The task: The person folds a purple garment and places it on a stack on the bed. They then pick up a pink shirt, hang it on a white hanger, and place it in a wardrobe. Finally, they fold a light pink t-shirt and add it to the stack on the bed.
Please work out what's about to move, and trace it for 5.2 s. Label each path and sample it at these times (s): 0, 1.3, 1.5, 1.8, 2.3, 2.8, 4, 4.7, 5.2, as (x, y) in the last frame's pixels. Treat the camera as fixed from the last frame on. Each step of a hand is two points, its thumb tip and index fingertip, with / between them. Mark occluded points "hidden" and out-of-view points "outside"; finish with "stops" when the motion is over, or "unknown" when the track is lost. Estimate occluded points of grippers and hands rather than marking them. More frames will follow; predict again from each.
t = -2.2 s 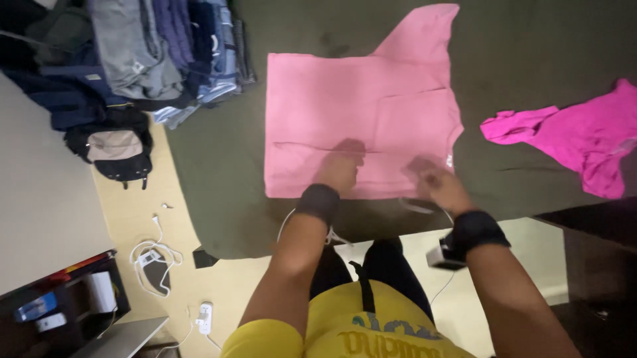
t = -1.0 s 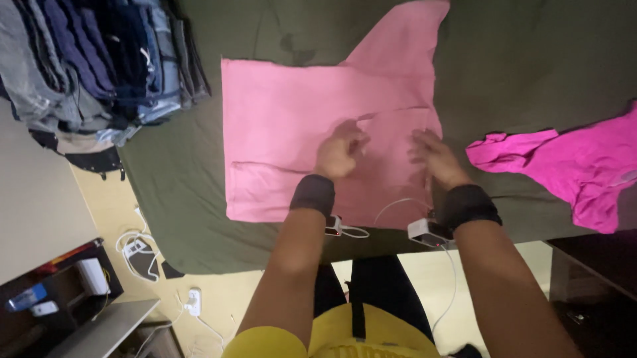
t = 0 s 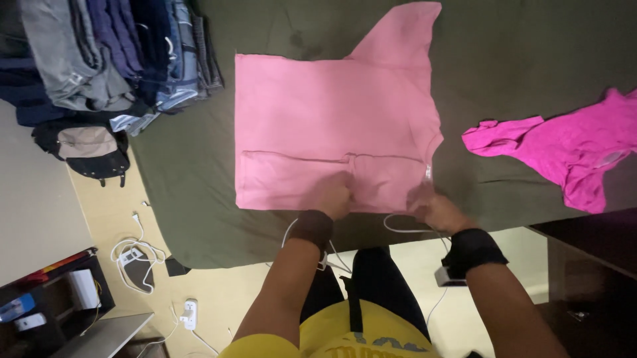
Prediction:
light pink t-shirt: (338, 127) (340, 125) (340, 122) (338, 121) (338, 136) (326, 162) (329, 172) stops
left hand: (351, 199)/(351, 191) (249, 73)/(249, 79) (254, 70)/(254, 69) (251, 77)/(252, 52) (248, 86)/(250, 82) (242, 146)/(244, 142) (267, 181)/(266, 177) (365, 219)/(369, 217) (389, 217)/(394, 216)
right hand: (417, 210)/(412, 207) (407, 37)/(413, 33) (399, 19)/(400, 18) (399, 40)/(405, 41) (424, 87)/(428, 66) (408, 175)/(409, 162) (383, 229)/(375, 219) (400, 229)/(393, 220) (401, 217)/(407, 216)

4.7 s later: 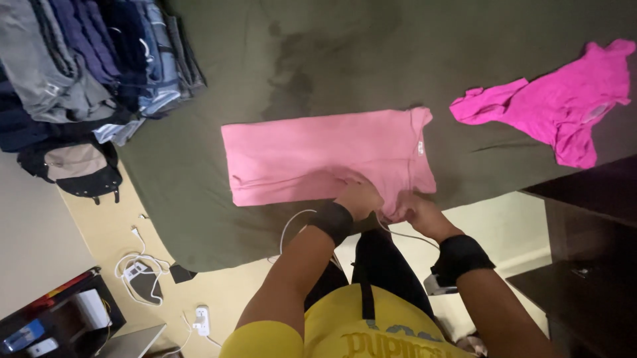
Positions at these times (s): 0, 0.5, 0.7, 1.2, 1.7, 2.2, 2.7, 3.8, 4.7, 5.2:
left hand: (372, 207)/(375, 205) (394, 203)/(400, 200) (398, 199)/(400, 194) (401, 205)/(406, 199) (395, 213)/(391, 208) (399, 209)/(399, 206) (400, 221)/(406, 217) (378, 215)/(376, 214) (350, 153)/(358, 127) (372, 161)/(385, 141)
right hand: (406, 213)/(399, 205) (407, 201)/(413, 200) (409, 195)/(418, 195) (423, 203)/(418, 199) (420, 210)/(409, 202) (420, 213)/(414, 209) (416, 207)/(419, 194) (430, 212)/(428, 199) (416, 122)/(423, 118) (421, 111)/(424, 103)

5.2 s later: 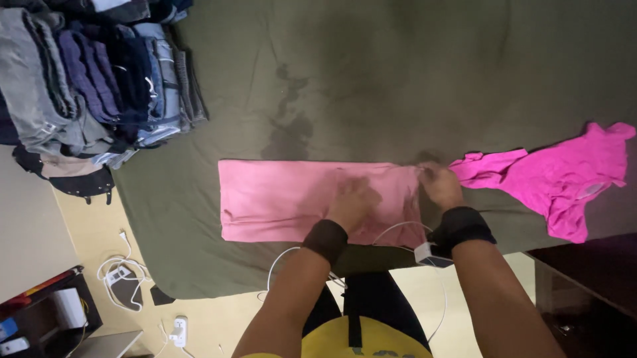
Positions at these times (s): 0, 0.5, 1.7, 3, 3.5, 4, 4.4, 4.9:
light pink t-shirt: (322, 202) (321, 204) (312, 205) (334, 205) (344, 203) (345, 208) (291, 201) (306, 205)
left hand: (361, 220)/(377, 200) (360, 218)/(374, 195) (233, 206)/(216, 202) (270, 221)/(267, 207) (285, 221)/(277, 218) (289, 214)/(284, 208) (249, 197)/(244, 185) (289, 235)/(289, 216)
right hand: (418, 172)/(423, 163) (424, 183)/(432, 178) (317, 230)/(318, 211) (318, 222)/(318, 187) (326, 217)/(333, 182) (337, 221)/(338, 200) (348, 214)/(347, 201) (342, 198)/(346, 183)

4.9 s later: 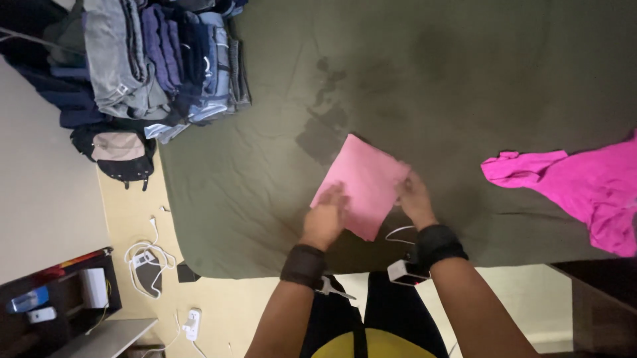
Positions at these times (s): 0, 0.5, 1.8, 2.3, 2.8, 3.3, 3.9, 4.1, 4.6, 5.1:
light pink t-shirt: (362, 186) (364, 184) (285, 226) (330, 207) (201, 196) (74, 229) (31, 210) (45, 194) outside (13, 56)
left hand: (348, 211)/(349, 192) (340, 192)/(316, 176) (281, 284)/(284, 261) (194, 293)/(193, 274) (111, 274)/(111, 250) (74, 256)/(56, 228) (35, 241)/(20, 207) (17, 215)/(22, 187) outside outside
right hand: (395, 183)/(398, 170) (396, 187)/(407, 185) (331, 198)/(324, 194) (352, 190)/(346, 185) (225, 183)/(231, 175) (132, 195)/(134, 189) (117, 183)/(126, 170) (140, 177)/(146, 169) (57, 176)/(59, 137) (95, 76)/(103, 54)

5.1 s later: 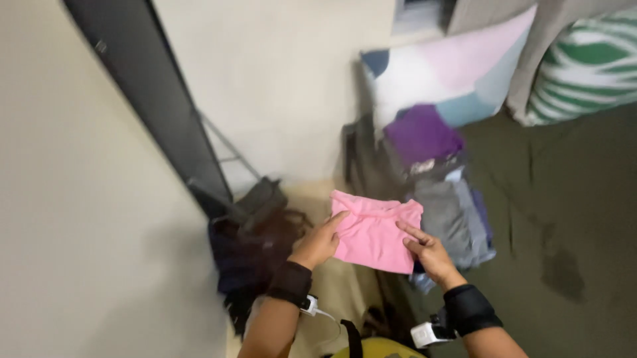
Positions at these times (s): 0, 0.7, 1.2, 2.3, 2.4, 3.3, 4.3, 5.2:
light pink t-shirt: (375, 232) (437, 153) (437, 160) (439, 159) (436, 158) (426, 136) stops
left hand: (336, 237)/(345, 213) (395, 143)/(418, 128) (411, 147)/(424, 128) (414, 188)/(446, 161) (413, 189)/(444, 161) (430, 210)/(442, 184) outside outside
right hand: (405, 241)/(400, 225) (447, 194)/(471, 162) (444, 199)/(472, 182) (423, 196)/(439, 172) (420, 196)/(437, 172) (492, 217)/(495, 196) outside outside

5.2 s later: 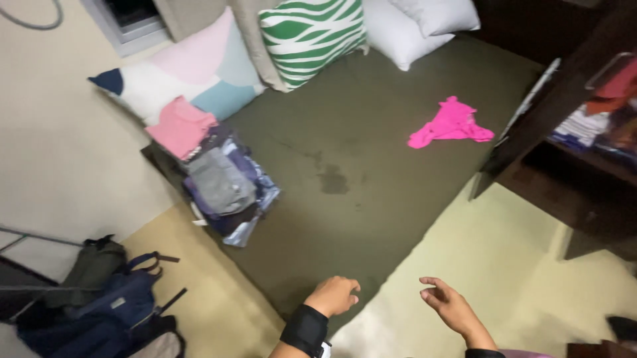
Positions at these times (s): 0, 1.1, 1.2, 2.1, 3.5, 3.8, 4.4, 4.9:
hot pink garment: (451, 123) (451, 123) (451, 123) (448, 136) (426, 133) (408, 134) (401, 138) (385, 160)
left hand: (356, 301)/(357, 291) (456, 201)/(450, 181) (457, 189)/(452, 172) (453, 159)/(444, 152) (418, 140)/(414, 141) (413, 127)/(409, 127) (390, 137)/(376, 122) (359, 168)/(357, 160)
right hand: (423, 293)/(421, 281) (519, 226)/(514, 221) (514, 212)/(510, 209) (470, 156)/(468, 156) (428, 137)/(438, 129) (409, 140)/(407, 141) (390, 140)/(394, 131) (382, 149)/(381, 146)

